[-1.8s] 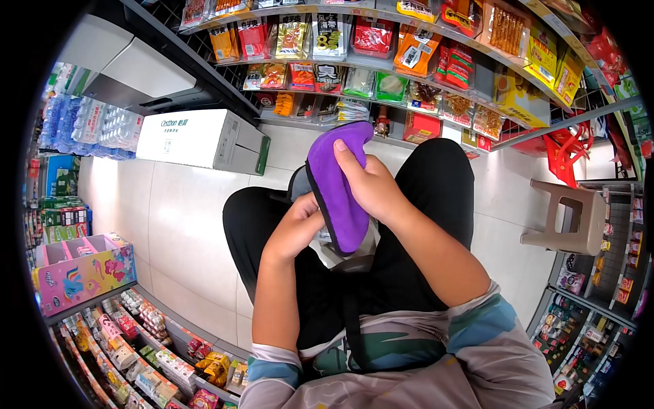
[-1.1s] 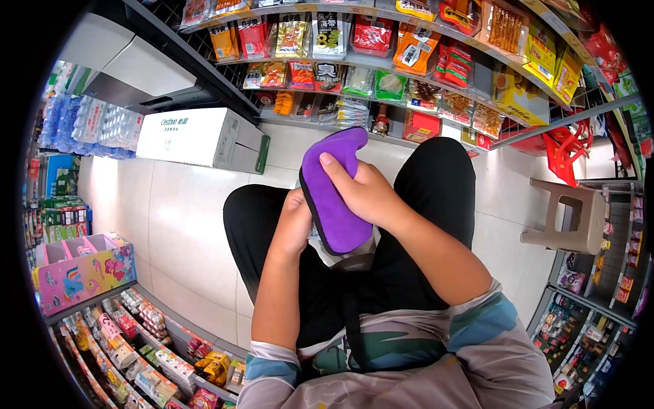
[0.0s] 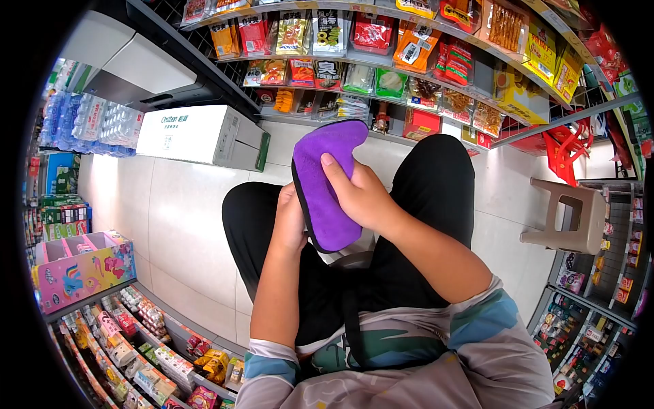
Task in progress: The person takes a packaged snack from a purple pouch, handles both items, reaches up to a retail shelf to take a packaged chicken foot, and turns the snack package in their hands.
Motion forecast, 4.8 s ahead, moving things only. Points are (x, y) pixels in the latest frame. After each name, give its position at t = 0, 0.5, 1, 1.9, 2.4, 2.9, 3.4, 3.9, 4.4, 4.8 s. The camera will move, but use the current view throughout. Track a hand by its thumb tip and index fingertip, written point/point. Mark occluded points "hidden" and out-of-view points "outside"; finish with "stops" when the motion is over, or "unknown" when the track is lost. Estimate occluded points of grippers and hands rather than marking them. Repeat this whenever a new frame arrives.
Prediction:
purple cloth pouch with black trim: (327, 185) (327, 184) (320, 184) (316, 181) (317, 191) (327, 187) (320, 194) (316, 193) (356, 166) (332, 179)
orange snack stick in a white and blue packet: hidden hidden hidden hidden (268, 158) (289, 172) (289, 174) (288, 175) (287, 176) (270, 160)
left hand: (306, 178)/(323, 185) (312, 176)/(328, 180) (301, 177)/(319, 180) (285, 169)/(308, 165) (272, 167)/(292, 154) (299, 174)/(312, 162) (288, 172)/(302, 163) (277, 169)/(295, 161) (270, 165)/(289, 159) (282, 163)/(282, 149)
right hand: (327, 158)/(319, 167) (327, 157)/(322, 157) (318, 163)/(313, 163) (324, 159)/(312, 160) (309, 190)/(306, 184) (320, 177)/(314, 175) (313, 188)/(307, 186) (309, 192)/(303, 183) (350, 151)/(341, 152) (318, 177)/(311, 175)

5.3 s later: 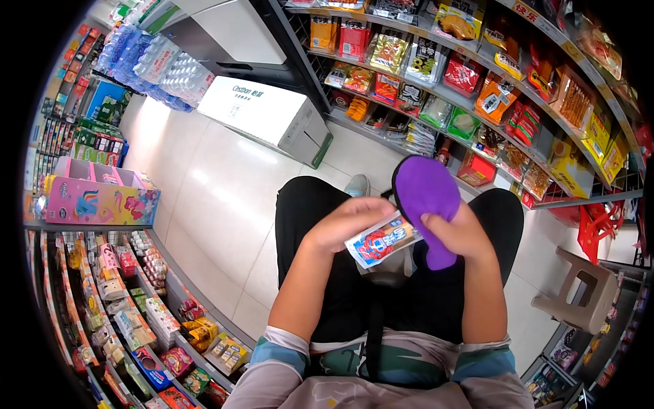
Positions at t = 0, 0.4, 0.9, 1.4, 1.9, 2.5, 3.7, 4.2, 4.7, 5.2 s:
purple cloth pouch with black trim: (428, 204) (430, 194) (414, 182) (375, 200) (399, 188) (413, 196) (378, 253) (383, 248) (390, 255) (426, 224)
orange snack stick in a white and blue packet: (383, 239) (390, 215) (371, 179) (353, 155) (368, 171) (372, 183) (373, 182) (379, 183) (389, 186) (399, 201)
left hand: (387, 205)/(398, 212) (400, 196)/(410, 204) (368, 172)/(372, 153) (343, 165)/(353, 145) (382, 181)/(377, 163) (384, 196)/(372, 165) (376, 193)/(367, 160) (383, 193)/(371, 162) (392, 196)/(388, 170) (392, 183)/(409, 182)
right hand: (424, 216)/(417, 201) (420, 183)/(412, 183) (396, 204)/(397, 195) (362, 238)/(360, 221) (388, 219)/(387, 198) (414, 210)/(428, 192) (365, 241)/(372, 224) (369, 240)/(380, 230) (375, 242)/(386, 237) (438, 201)/(449, 185)

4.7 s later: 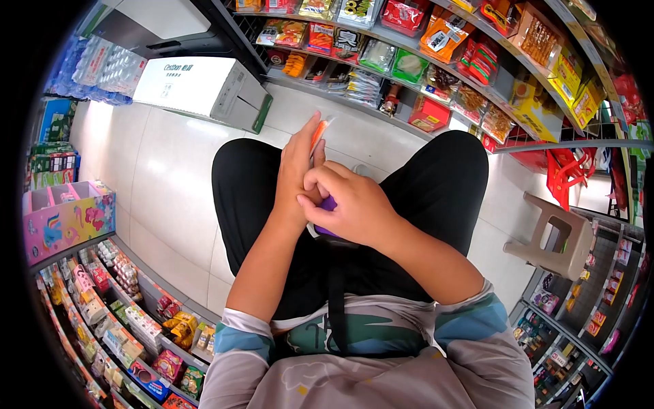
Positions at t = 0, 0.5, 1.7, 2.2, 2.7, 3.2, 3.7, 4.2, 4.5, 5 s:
purple cloth pouch with black trim: (327, 213) (366, 172) (351, 195) (346, 208) (352, 203) (354, 202) (362, 219) (360, 219) (355, 210) (356, 209)
orange snack stick in a white and blue packet: (319, 134) (331, 149) (329, 152) (340, 156) (339, 155) (336, 155) (333, 184) (319, 156) (328, 139) (329, 139)
left hand: (324, 145)/(316, 115) (319, 130)/(341, 126) (320, 145)/(319, 122) (323, 142)/(331, 147) (329, 145)/(333, 143) (334, 148)/(334, 142) (320, 149)/(334, 147) (295, 127)/(311, 121) (337, 156)/(346, 145) (332, 160)/(343, 155)
right hand: (307, 201)/(319, 192) (377, 143)/(389, 123) (329, 146)/(327, 134) (352, 129)/(332, 126) (350, 133)/(335, 134) (341, 148)/(338, 139) (333, 155)/(323, 162) (328, 161)/(323, 172) (340, 146)/(329, 149) (354, 138)/(332, 152)

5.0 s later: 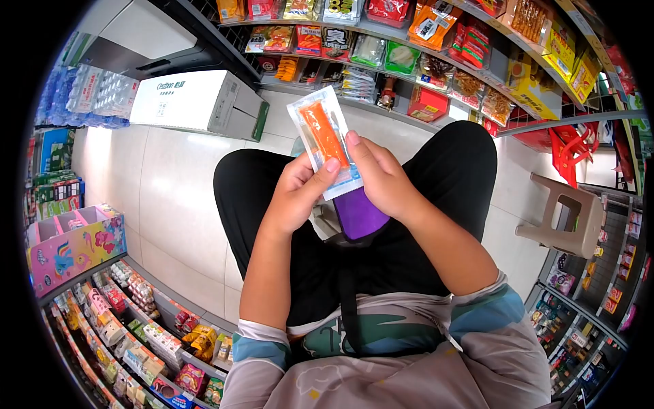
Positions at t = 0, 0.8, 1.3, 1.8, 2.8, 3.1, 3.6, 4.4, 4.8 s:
purple cloth pouch with black trim: (361, 210) (367, 230) (354, 199) (337, 159) (413, 172) (415, 189) (416, 184) (435, 148) (429, 150)
orange snack stick in a white and blue packet: (326, 141) (312, 177) (316, 149) (322, 107) (375, 91) (380, 99) (401, 131) (397, 143) (388, 137)
left hand: (331, 162)/(342, 155) (275, 138)/(306, 161) (273, 121)/(303, 123) (318, 83)/(328, 91) (385, 89)/(381, 99) (391, 105)/(387, 98) (401, 137)/(406, 126) (395, 130)/(405, 129) (382, 116)/(400, 120)
right hand: (350, 137)/(330, 154) (326, 208)/(321, 198) (327, 166)/(326, 163) (331, 110)/(325, 115) (406, 165)/(429, 137) (426, 179)/(432, 164) (414, 172)/(424, 149) (424, 161)/(436, 145) (407, 174)/(417, 156)

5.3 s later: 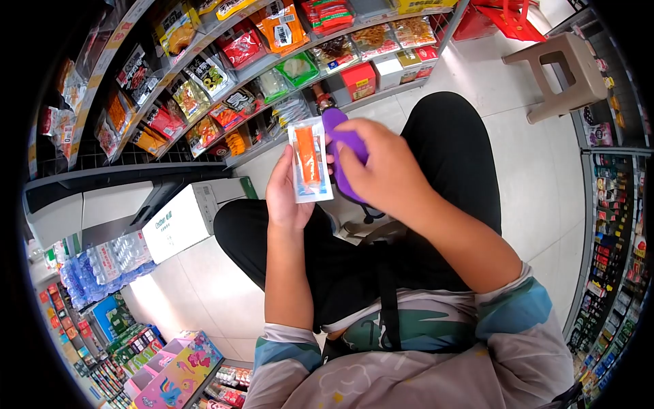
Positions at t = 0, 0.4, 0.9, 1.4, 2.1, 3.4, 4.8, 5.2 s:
purple cloth pouch with black trim: (345, 153) (342, 122) (337, 128) (341, 168) (358, 165) (359, 181) (355, 205) (332, 243)
orange snack stick in a white and blue packet: (310, 160) (309, 152) (313, 152) (313, 148) (333, 133) (318, 138) (294, 181) (283, 178)
left hand: (286, 146)/(312, 133) (293, 142)/(313, 125) (298, 143)/(312, 128) (295, 138)/(313, 121) (331, 148)/(330, 126) (321, 149)/(318, 130) (291, 169)/(298, 158) (282, 168)/(285, 160)
right hand: (347, 150)/(347, 133) (351, 139)/(349, 114) (336, 160)/(332, 135) (333, 197)/(330, 183) (349, 128)/(342, 122) (342, 147)/(350, 155) (313, 186)/(326, 177) (320, 231)/(335, 214)

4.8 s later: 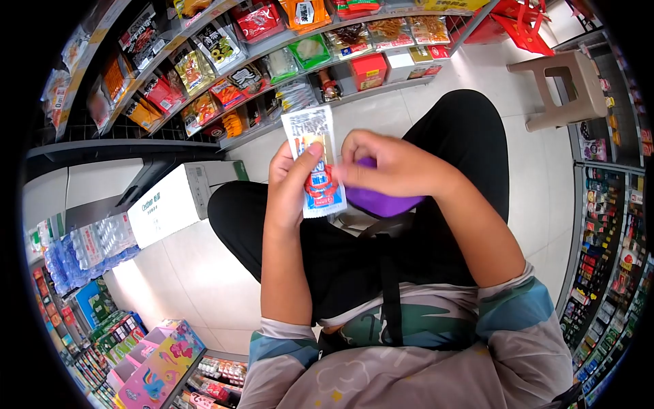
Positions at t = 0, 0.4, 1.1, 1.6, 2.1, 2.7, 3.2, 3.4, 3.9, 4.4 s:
purple cloth pouch with black trim: (380, 192) (362, 231) (323, 165) (313, 139) (309, 160) (302, 241) (292, 191) (312, 190) (348, 196) (366, 216)
orange snack stick in a white and blue packet: (315, 162) (300, 158) (303, 175) (305, 186) (291, 194) (275, 188) (286, 199) (274, 195) (277, 182) (314, 196)
left hand: (314, 148)/(321, 137) (301, 147)/(303, 140) (330, 176)/(317, 145) (279, 170)/(304, 154) (272, 175)/(294, 171) (241, 182)/(267, 152) (263, 180)/(294, 159) (247, 183)/(278, 155) (279, 173)/(287, 163) (305, 193)/(319, 166)
right hand: (339, 168)/(348, 161) (350, 217)/(367, 199) (324, 171)/(320, 156) (315, 156)/(314, 138) (315, 185)/(308, 166) (292, 236)/(286, 225) (294, 180)/(291, 167) (301, 225)/(298, 211) (324, 159)/(332, 165) (312, 183)/(324, 203)

